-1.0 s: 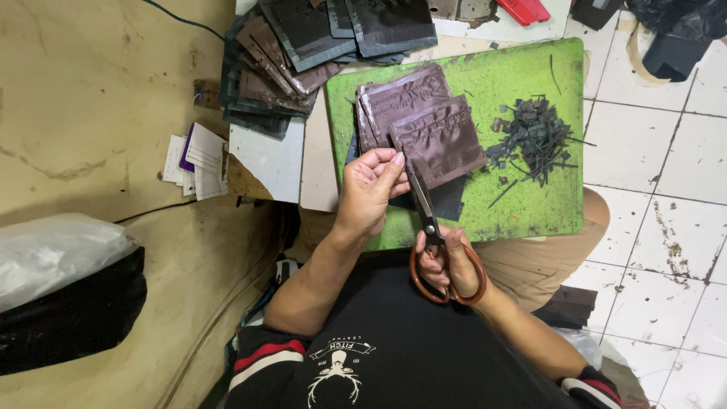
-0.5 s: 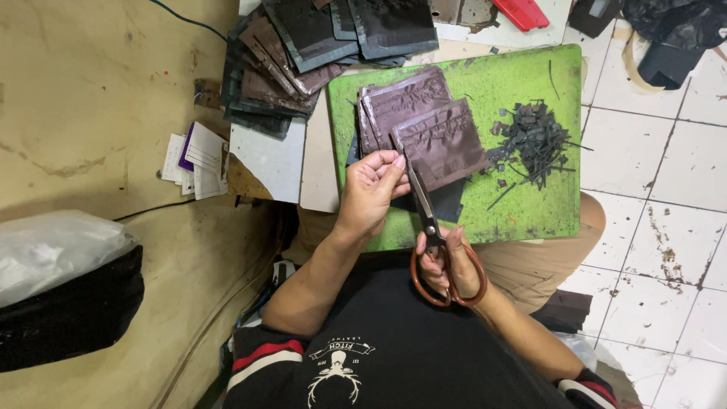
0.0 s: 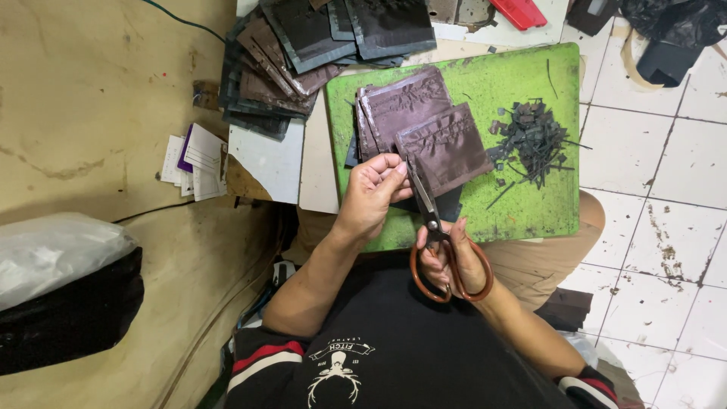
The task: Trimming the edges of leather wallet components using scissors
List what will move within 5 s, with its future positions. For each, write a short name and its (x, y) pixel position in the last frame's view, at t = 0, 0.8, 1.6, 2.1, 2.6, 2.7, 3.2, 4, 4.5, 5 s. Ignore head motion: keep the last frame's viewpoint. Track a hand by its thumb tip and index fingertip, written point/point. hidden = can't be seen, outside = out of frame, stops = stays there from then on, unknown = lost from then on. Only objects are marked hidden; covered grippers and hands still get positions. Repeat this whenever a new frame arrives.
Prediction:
scissors with brown handles: (436, 233) (441, 229) (445, 230) (446, 230) (446, 228) (446, 228) (448, 230) (478, 214) (473, 217) (464, 220)
brown leather wallet panel: (445, 150) (448, 144) (448, 147) (443, 149) (447, 148) (450, 148) (441, 152) (456, 142) (458, 139) (434, 149)
left hand: (402, 166)/(408, 167) (406, 164)/(411, 165) (409, 158)/(414, 160) (409, 161)/(415, 166) (407, 162)/(414, 168) (408, 164)/(415, 169) (405, 163)/(413, 166) (393, 160)/(407, 155) (418, 168)/(413, 150) (403, 171)/(403, 152)
right hand: (461, 217)/(416, 241) (468, 214)/(423, 240) (468, 215)/(428, 244) (474, 216)/(428, 243) (473, 215)/(429, 243) (473, 215)/(429, 243) (465, 222)/(432, 244) (508, 200)/(456, 216) (501, 198)/(454, 218) (488, 202)/(445, 225)

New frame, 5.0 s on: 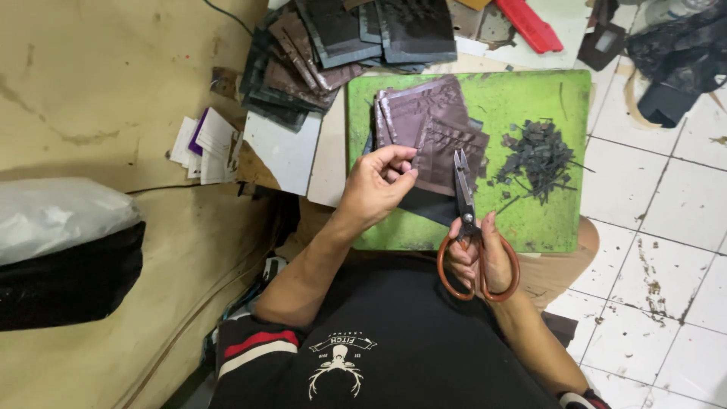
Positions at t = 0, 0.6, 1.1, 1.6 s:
scissors with brown handles: (469, 227) (466, 228) (464, 228) (494, 210)
left hand: (415, 173)/(416, 155) (406, 155)/(409, 151) (414, 152)/(415, 146) (400, 159)/(403, 152)
right hand: (494, 212)/(450, 230) (488, 215)/(448, 232) (484, 216)/(445, 234) (503, 203)/(471, 210)

